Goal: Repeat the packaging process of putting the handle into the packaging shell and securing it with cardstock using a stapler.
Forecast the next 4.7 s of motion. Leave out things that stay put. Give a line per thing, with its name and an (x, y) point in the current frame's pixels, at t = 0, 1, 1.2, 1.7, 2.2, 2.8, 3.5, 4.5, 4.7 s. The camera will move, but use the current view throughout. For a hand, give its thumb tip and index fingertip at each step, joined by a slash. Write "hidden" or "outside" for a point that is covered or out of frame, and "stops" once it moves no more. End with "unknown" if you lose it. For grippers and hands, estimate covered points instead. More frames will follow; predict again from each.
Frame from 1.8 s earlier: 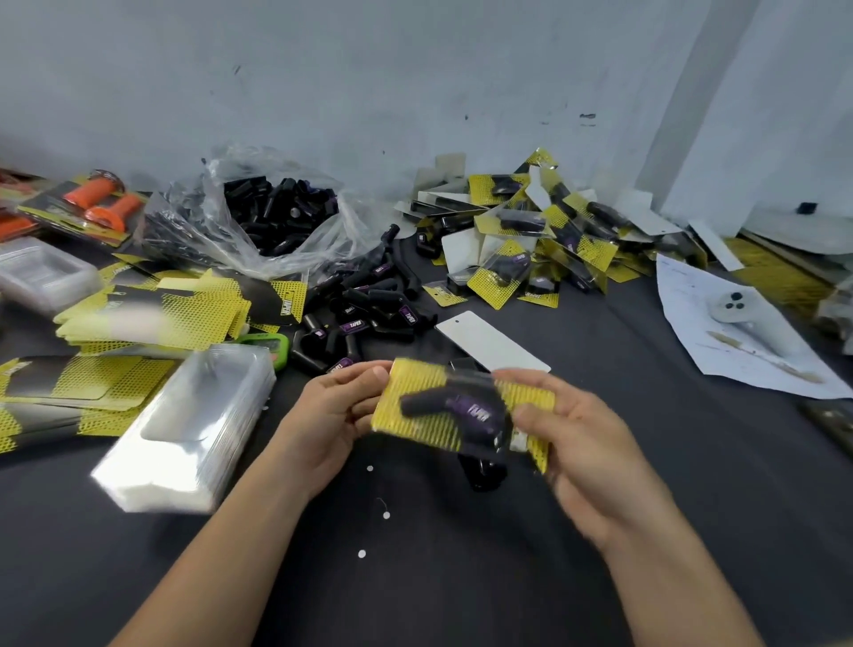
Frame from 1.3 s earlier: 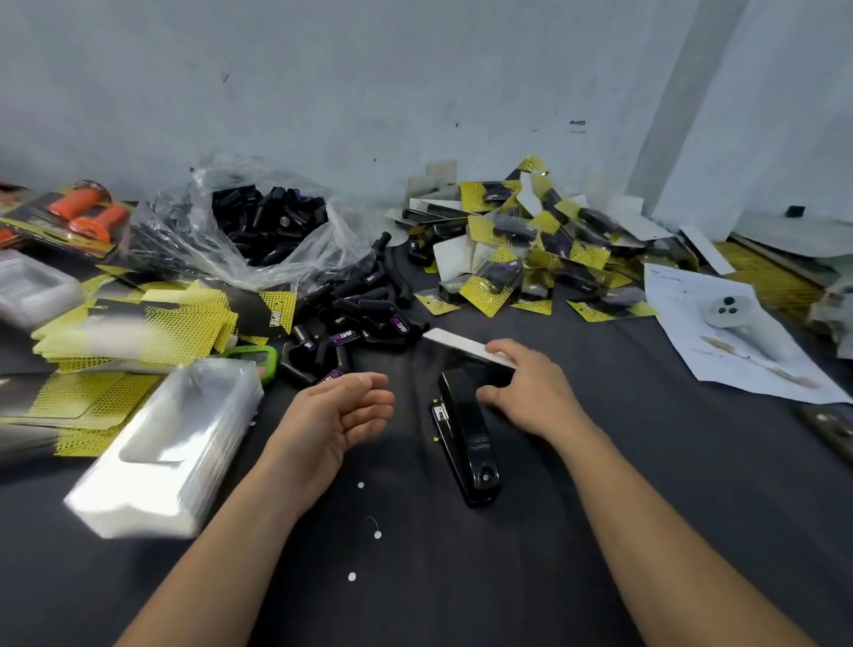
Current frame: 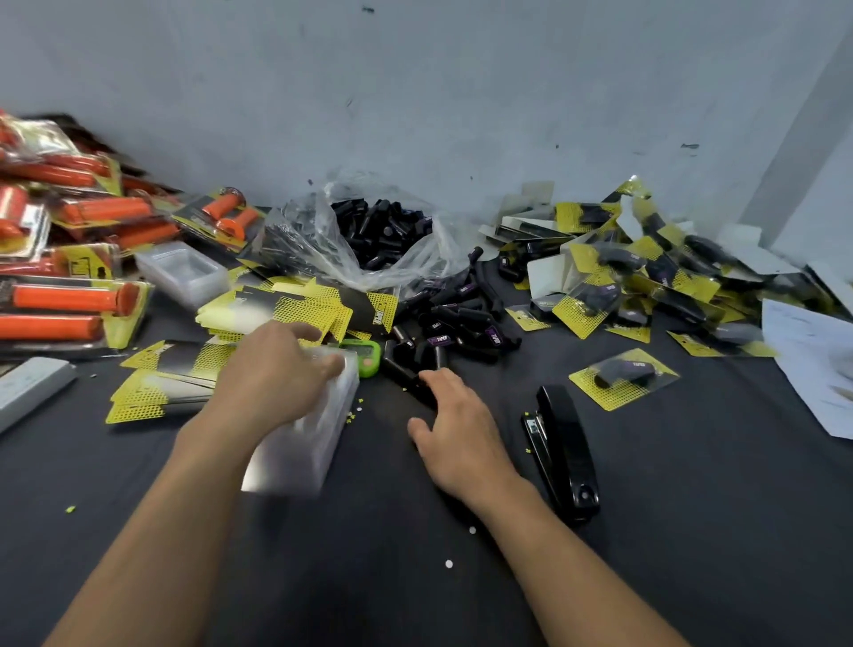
stack of clear plastic shells: (304, 434) (293, 417) stops
clear plastic shell: hidden (367, 330) (465, 339) (432, 409) (449, 397) (447, 410) (454, 415) (446, 417) (444, 417)
black plastic handle: (411, 379) (466, 377) (469, 385) (482, 367) (451, 390) (446, 410) (450, 415) hidden hidden
left hand: (337, 353)/(322, 336) (335, 253)/(337, 264) (436, 329)/(438, 330) (408, 378)/(407, 395) (436, 378)/(430, 409) (435, 371)/(430, 402) (425, 378)/(431, 363) (439, 387)/(427, 400) (432, 383)/(430, 381)
right hand: (411, 419)/(421, 373) (492, 376)/(479, 376) (500, 379)/(479, 382) (504, 381)/(508, 363) (442, 406)/(457, 369) (459, 405)/(445, 371) (463, 412)/(445, 374) (378, 315)/(358, 289) (383, 317)/(371, 301)

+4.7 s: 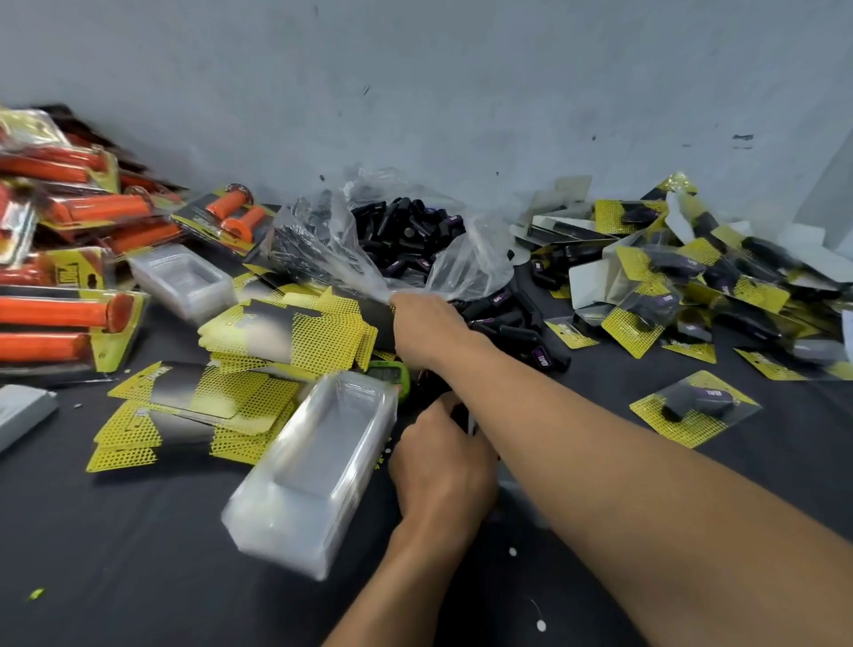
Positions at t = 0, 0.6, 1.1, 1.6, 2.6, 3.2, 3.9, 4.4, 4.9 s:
clear plastic shell: (490, 460) (513, 465) (524, 428) (516, 428) (500, 429) (497, 421) (509, 421) (513, 401) (512, 405)
black plastic handle: hidden (484, 415) hidden hidden hidden (496, 401) (506, 404) (512, 383) (511, 393)
white-backed yellow cardstock: (376, 320) (402, 294) (510, 468) (530, 468) (527, 491) (516, 497) (524, 495) (532, 487) (533, 502)
left hand: (476, 417)/(471, 414) (491, 407)/(469, 388) (464, 420)/(474, 431) (505, 392)/(498, 434) (462, 430)/(471, 417) (468, 431)/(468, 417) (475, 440)/(474, 419) (475, 432)/(473, 392) (485, 439)/(486, 423)
right hand: (411, 334)/(396, 314) (481, 275)/(460, 285) (561, 531)/(547, 499) (539, 550)/(523, 527) (564, 573)/(554, 526) (537, 486)/(541, 455) (539, 481)/(528, 488) (519, 487)/(517, 466) (502, 480)/(503, 484)

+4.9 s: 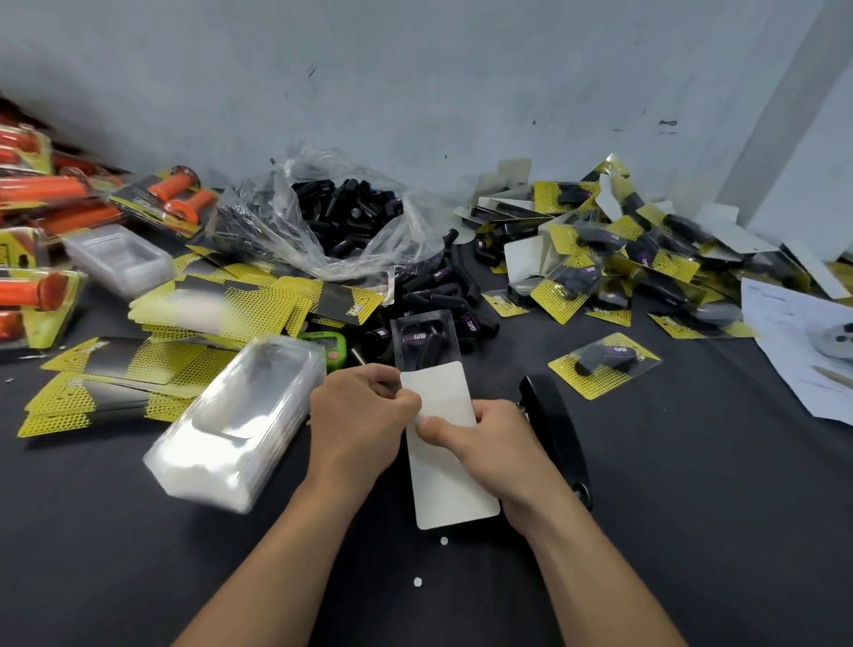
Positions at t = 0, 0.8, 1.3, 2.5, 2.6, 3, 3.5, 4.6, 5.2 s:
clear plastic shell: (431, 360) (440, 359) (421, 356) (411, 321) (408, 321) (416, 343) (400, 363) (403, 349) (406, 335)
black plastic handle: (429, 350) (439, 349) (420, 350) hidden hidden hidden hidden (407, 353) (401, 331)
white-backed yellow cardstock: (448, 444) (450, 439) (446, 442) (426, 391) (426, 392) (421, 375) (402, 371) (394, 349) (406, 333)
left hand: (408, 393)/(409, 378) (428, 424)/(429, 378) (404, 399)/(403, 364) (379, 330)/(381, 357) (374, 328)/(370, 360) (403, 320)/(388, 353) (389, 314)/(374, 289) (422, 331)/(422, 325) (391, 306)/(422, 309)
right hand: (418, 425)/(421, 430) (427, 419)/(434, 427) (443, 432)/(428, 432) (425, 384)/(411, 385) (423, 384)/(408, 386) (424, 365)/(417, 391) (420, 401)/(403, 396) (400, 422)/(415, 404) (430, 389)/(413, 392)

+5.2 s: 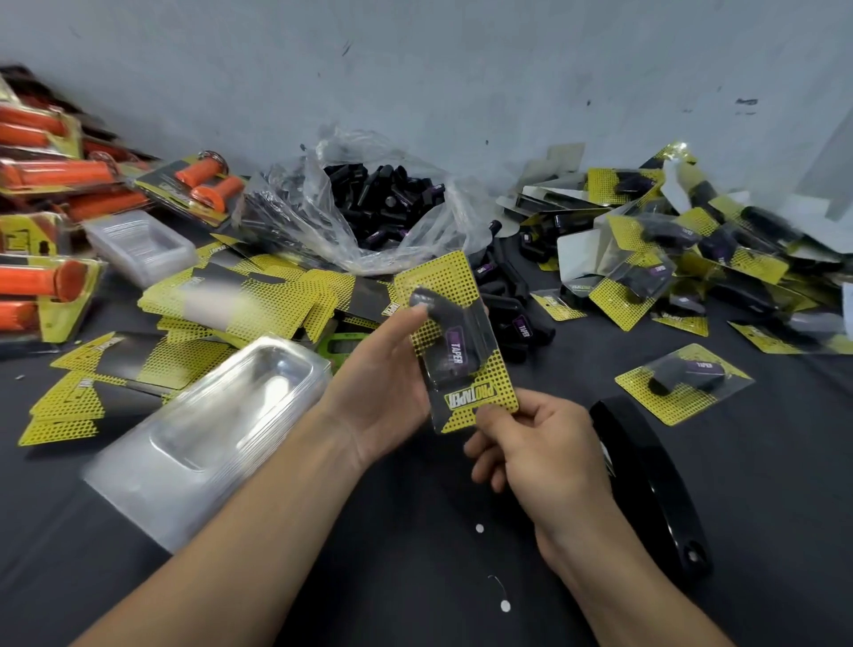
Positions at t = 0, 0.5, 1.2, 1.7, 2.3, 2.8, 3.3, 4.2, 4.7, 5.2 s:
black stapler: (649, 487) (649, 487) (551, 476) (492, 436) (492, 459) (492, 456) (495, 459) (493, 456) (509, 460) (571, 436)
clear plastic shell: (454, 344) (449, 353) (440, 353) (428, 318) (447, 314) (451, 313) (451, 315) (451, 315) (457, 322) (438, 334)
black plastic handle: (449, 339) (444, 349) (438, 352) (423, 322) (442, 322) (445, 321) (446, 322) (446, 322) (450, 328) (436, 331)
white-backed yellow cardstock: (454, 341) (449, 350) (441, 351) (429, 317) (451, 311) (454, 310) (455, 312) (455, 312) (459, 318) (439, 333)
left hand: (439, 309)/(471, 312) (447, 336)/(459, 324) (443, 342)/(452, 328) (418, 304)/(440, 291) (437, 312)/(463, 294) (450, 313)/(466, 294) (446, 313)/(463, 297) (445, 312)/(465, 296) (450, 318)/(469, 300) (436, 313)/(444, 299)
right hand: (481, 409)/(463, 415) (488, 425)/(473, 398) (510, 490)/(554, 458) (478, 476)/(477, 411) (473, 437)/(471, 406) (477, 429)/(481, 415) (477, 427)/(482, 414) (477, 426)/(483, 409) (490, 418)/(493, 417) (546, 389)/(544, 430)

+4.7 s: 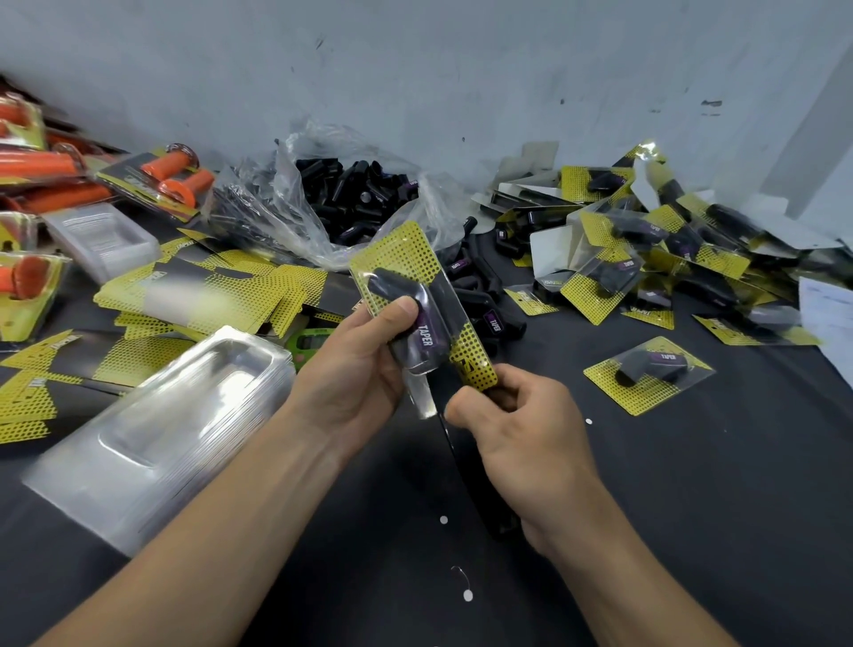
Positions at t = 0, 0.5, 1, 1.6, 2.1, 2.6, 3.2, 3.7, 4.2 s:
black stapler: (473, 451) (536, 427) (559, 420) stops
clear plastic shell: (424, 315) (407, 328) (415, 327) (434, 365) (705, 299) stops
black plastic handle: (414, 320) (402, 325) (408, 324) (420, 359) (715, 307) stops
white-backed yellow cardstock: (425, 311) (407, 327) (415, 325) (434, 363) (710, 295) stops
clear plastic shell: hidden hidden hidden hidden hidden hidden hidden (195, 379) (357, 365)
left hand: (415, 310)/(435, 293) (403, 306)/(414, 294) (404, 308)/(430, 299) (374, 314)/(374, 291) (360, 308)/(388, 307) (405, 346)/(428, 328) (170, 386)/(202, 342) (162, 332)/(151, 326) (328, 297)/(332, 297)
right hand: (453, 409)/(459, 408) (510, 380)/(510, 422) (467, 369)/(474, 418) (473, 394)/(475, 422) (565, 310)/(503, 330) (418, 407)/(417, 431) (319, 360)/(322, 306) (371, 370)/(373, 332) (420, 356)/(405, 357)

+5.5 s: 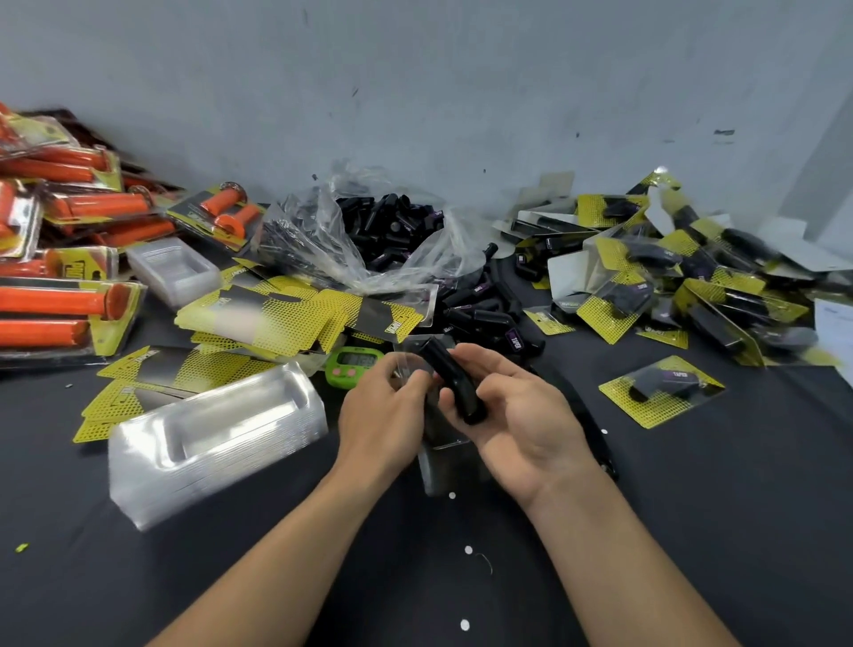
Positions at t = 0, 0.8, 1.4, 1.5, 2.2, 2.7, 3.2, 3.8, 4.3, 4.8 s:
clear plastic shell: (444, 434) (438, 441) (428, 463) (428, 463) (439, 453) (422, 395) (455, 429) (449, 397) (442, 392) (455, 402)
black plastic handle: (453, 379) (449, 384) (433, 437) (432, 439) (448, 419) (416, 379) (414, 387) hidden hidden hidden
white-backed yellow cardstock: (377, 317) (377, 317) (377, 317) (377, 317) (377, 317) (377, 317) (375, 318) (449, 456) (470, 461) (466, 451)
left hand: (421, 374)/(430, 366) (429, 400)/(447, 375) (414, 391)/(444, 383) (417, 390)/(443, 383) (448, 424)/(449, 369) (434, 393)/(423, 353) (440, 396)/(421, 367) (416, 391)/(394, 343) (411, 383)/(403, 352) (428, 398)/(416, 364)
right hand: (466, 395)/(448, 355) (444, 383)/(449, 369) (466, 432)/(417, 425) (467, 431)/(423, 429) (453, 425)/(426, 395) (433, 345)/(417, 320) (409, 320)/(400, 309) (494, 503)/(501, 529) (504, 515)/(480, 507) (504, 514)/(510, 506)

